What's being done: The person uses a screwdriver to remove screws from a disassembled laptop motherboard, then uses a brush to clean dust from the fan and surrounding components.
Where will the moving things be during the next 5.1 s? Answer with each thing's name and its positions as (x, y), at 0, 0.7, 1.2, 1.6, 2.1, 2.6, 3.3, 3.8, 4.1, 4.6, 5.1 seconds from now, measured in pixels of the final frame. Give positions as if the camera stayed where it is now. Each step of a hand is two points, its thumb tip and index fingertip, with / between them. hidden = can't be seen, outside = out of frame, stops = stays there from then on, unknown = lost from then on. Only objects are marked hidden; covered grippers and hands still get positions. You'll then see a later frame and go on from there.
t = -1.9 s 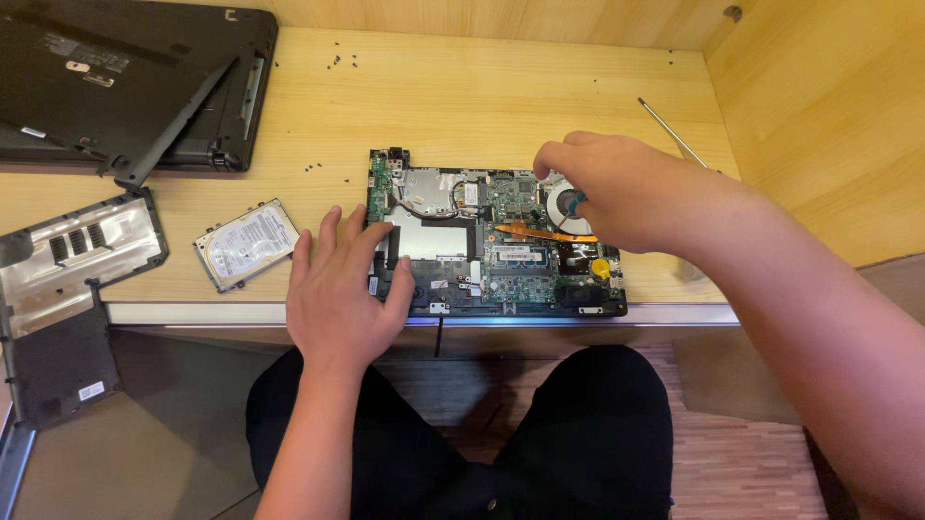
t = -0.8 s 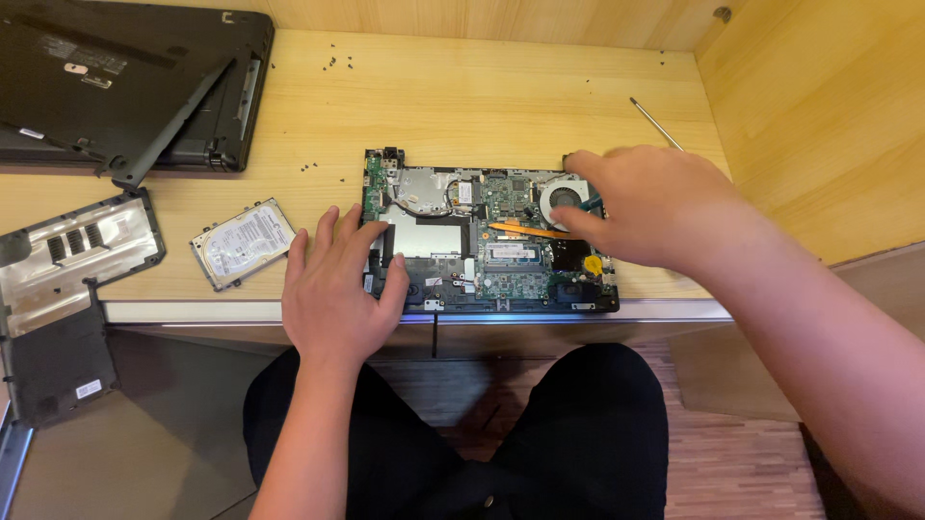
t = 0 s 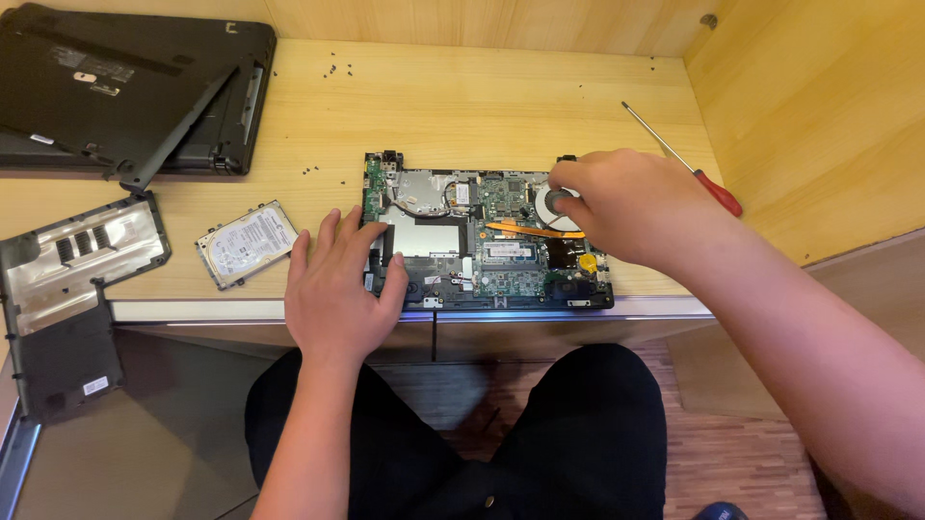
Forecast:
open laptop chassis with motherboard: (487, 238) (487, 238) (487, 238) (487, 238) (487, 238) (487, 238) (491, 240) (498, 246) (499, 243) (502, 201) (482, 199)
small blue screwdriver with red cap: (568, 211) (618, 239) (618, 250) (626, 222) (639, 213) (641, 211) (639, 218) (665, 200) (651, 204) (650, 206) (643, 221)
left hand: (397, 255)/(383, 228) (474, 289)/(451, 243) (441, 266)/(445, 255) (335, 216)/(333, 210) (333, 214)/(320, 204) (533, 252)/(532, 200) (555, 258)/(547, 204) (557, 321)/(565, 235) (624, 337)/(583, 255) (471, 333)/(514, 266) (510, 319)/(483, 210)
right hand: (568, 205)/(571, 201) (593, 231)/(586, 227) (608, 240)/(605, 230) (624, 211)/(630, 204) (636, 208)/(641, 203) (637, 204)/(647, 194) (646, 209)/(648, 203) (670, 205)/(673, 193) (653, 205)/(656, 191) (655, 208)/(658, 196) (650, 211)/(655, 215)

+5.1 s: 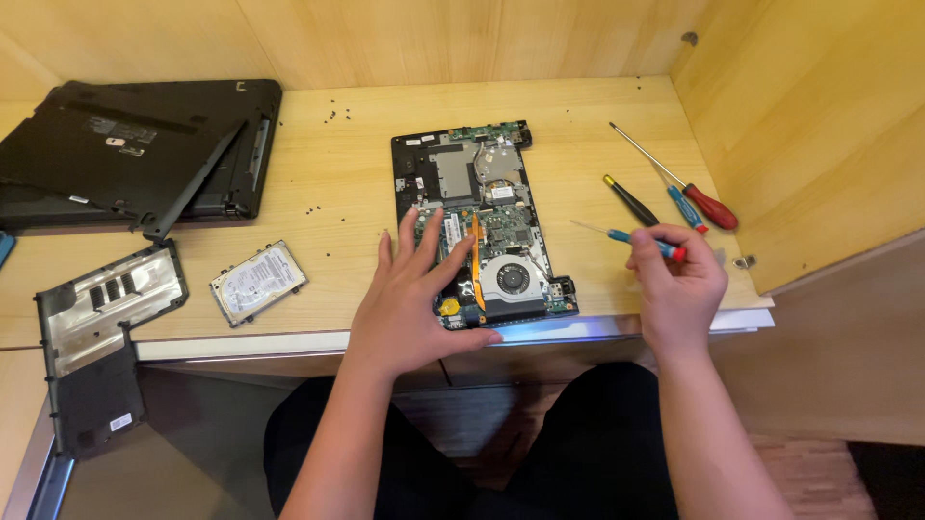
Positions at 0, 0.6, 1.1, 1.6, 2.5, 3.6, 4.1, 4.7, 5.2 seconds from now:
small blue screwdriver with red cap: (633, 240) (593, 265) (573, 254) (568, 255) (560, 261) (602, 251) (593, 315) (617, 255) (632, 251)
left hand: (502, 344)/(472, 239) (489, 335)/(471, 246) (488, 333)/(469, 247) (489, 334)/(468, 249) (486, 333)/(467, 253) (487, 326)/(465, 251) (504, 334)/(506, 328) (347, 260)/(342, 237) (366, 280)/(350, 247)
right hand: (638, 229)/(645, 233) (602, 237)/(602, 254) (562, 261)/(570, 266) (546, 250)/(568, 261) (555, 280)/(536, 244) (591, 240)/(582, 242) (588, 299)/(580, 297) (619, 240)/(624, 236) (632, 242)/(650, 237)

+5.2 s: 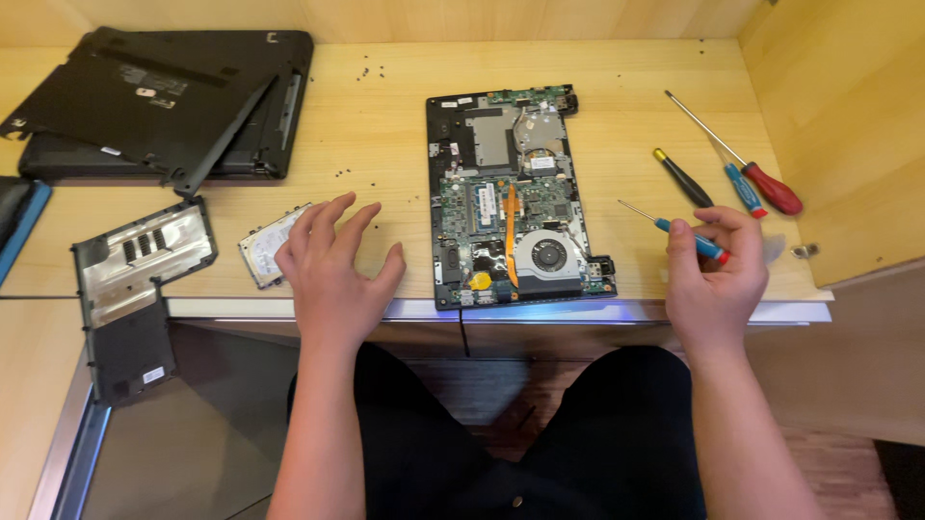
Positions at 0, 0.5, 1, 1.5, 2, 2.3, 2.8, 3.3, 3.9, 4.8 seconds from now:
small blue screwdriver with red cap: (679, 233) (687, 229) (687, 230) (694, 227) (694, 229) (687, 229) (684, 227) (680, 227) (695, 219) (554, 223)
silver laptop cooling fan: (548, 256) (548, 256) (548, 256) (554, 261) (545, 251) (534, 228) (510, 194) (483, 188) (510, 225) (495, 190)
left hand: (394, 249)/(379, 213) (546, 311)/(520, 235) (559, 313)/(541, 231) (567, 318)/(556, 233) (557, 243)/(549, 224) (523, 211)/(517, 203) (483, 193)/(482, 195) (465, 192)/(469, 182) (485, 201)/(502, 206) (468, 186)/(481, 183)
right hand: (681, 222)/(701, 218) (673, 219)/(686, 217) (666, 221)/(680, 219) (666, 221)/(678, 219) (664, 222)/(676, 219) (663, 222)/(676, 219) (662, 223)/(674, 220) (662, 223)/(674, 221) (664, 226)/(685, 206) (526, 224)/(523, 219)

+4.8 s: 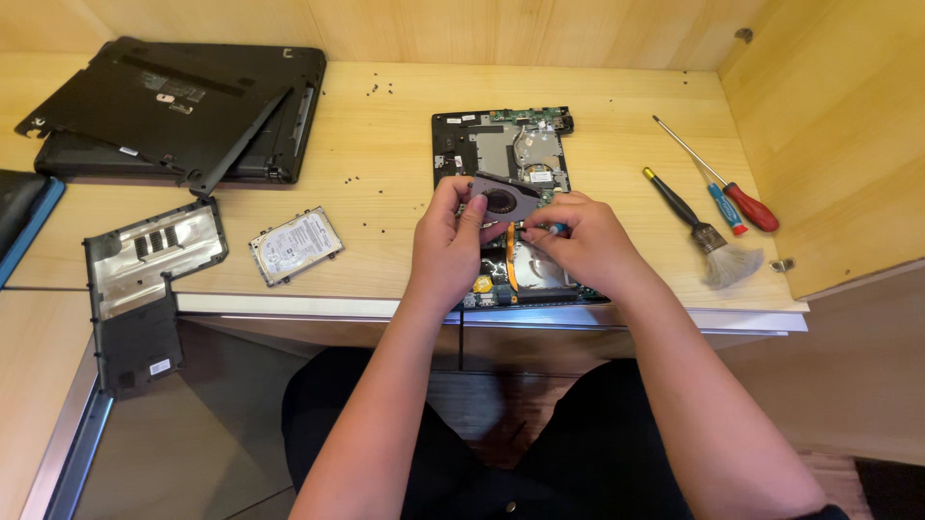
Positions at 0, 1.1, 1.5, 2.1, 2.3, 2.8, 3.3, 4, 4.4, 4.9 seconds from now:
small blue screwdriver with red cap: (556, 230) (659, 259) (675, 257) (697, 207) (686, 193) (572, 192) stops
silver laptop cooling fan: (500, 201) (461, 199) (409, 245) (516, 200) stops
black dust brush with yellow tip: (695, 224) (695, 224) (695, 224) (695, 224) (695, 224) (680, 217) (579, 236) (560, 253) (585, 221) (561, 234)
left hand: (476, 196)/(488, 193) (428, 204)/(428, 190) (390, 252)/(393, 253) (434, 216)/(437, 219) (441, 215)/(440, 218) (456, 226)/(454, 216) (517, 314)/(504, 231) (510, 315)/(494, 215) stops
right hand: (527, 234)/(525, 229) (635, 230)/(635, 213) (643, 226)/(640, 214) (645, 244)/(645, 191) (647, 228)/(662, 187) (673, 227)/(691, 203) (588, 233)/(595, 211) (577, 266)/(574, 247) (596, 226)/(596, 207) (575, 233)/(560, 232)

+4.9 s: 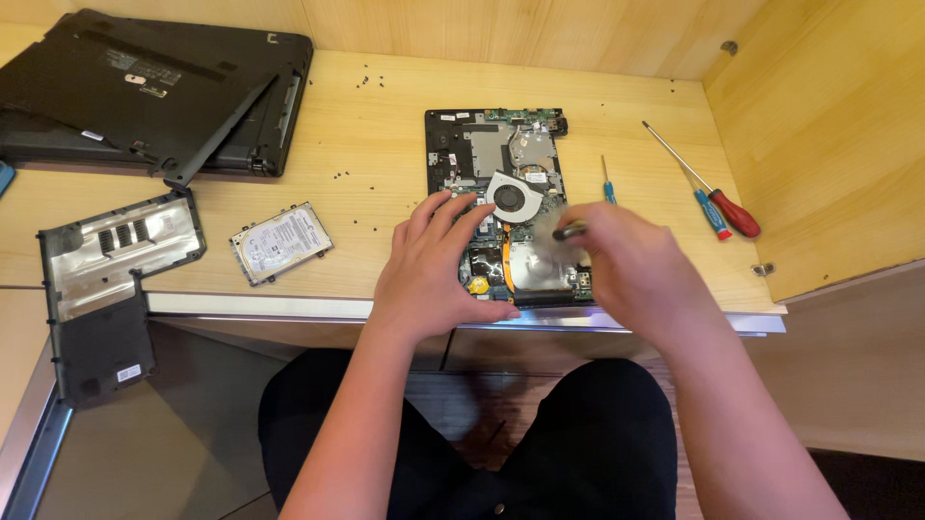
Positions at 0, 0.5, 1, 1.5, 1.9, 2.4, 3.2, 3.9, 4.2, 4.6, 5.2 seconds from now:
black dust brush with yellow tip: (565, 233) (536, 242) (556, 217) (556, 253) (546, 266) (552, 216) (596, 204) (681, 297) (604, 388) (578, 397) (595, 346)
left hand: (511, 315)/(492, 208) (509, 316)/(491, 208) (509, 316)/(491, 210) (506, 314)/(491, 209) (507, 315)/(489, 211) (509, 314)/(492, 210) (509, 315)/(490, 206) (518, 314)/(491, 205) (522, 310)/(491, 203) (519, 295)/(489, 206) (514, 288)/(491, 209)
right hand: (576, 231)/(561, 230) (532, 254)/(539, 252) (561, 207)/(569, 192) (566, 256)/(564, 248) (555, 265)/(551, 256) (563, 210)/(558, 198) (601, 201)/(606, 188) (705, 273)/(692, 259) (605, 398)/(612, 388) (581, 406)/(584, 393) (595, 351)/(603, 345)

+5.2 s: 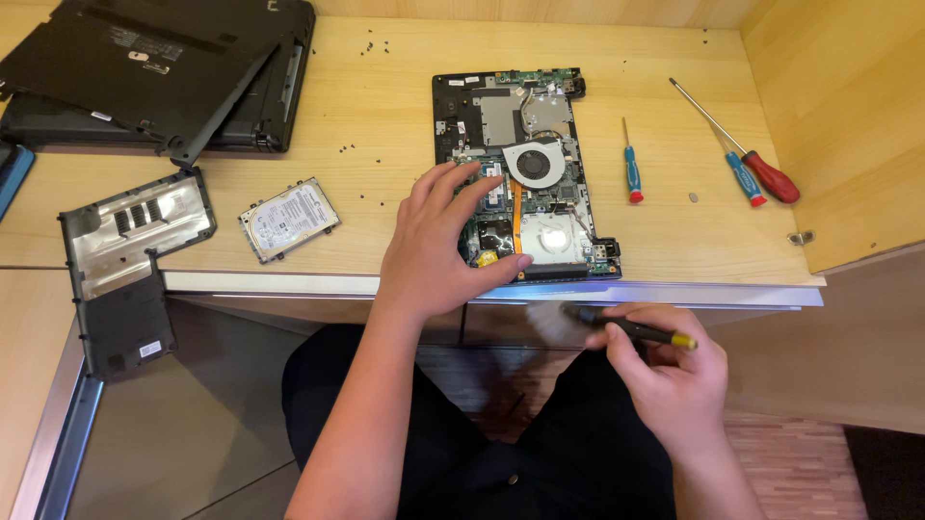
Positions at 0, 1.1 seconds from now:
black dust brush with yellow tip: (610, 322) (736, 221)
left hand: (525, 261)/(500, 179) (543, 201)/(545, 146)
right hand: (610, 327)/(619, 320) (779, 195)/(784, 203)

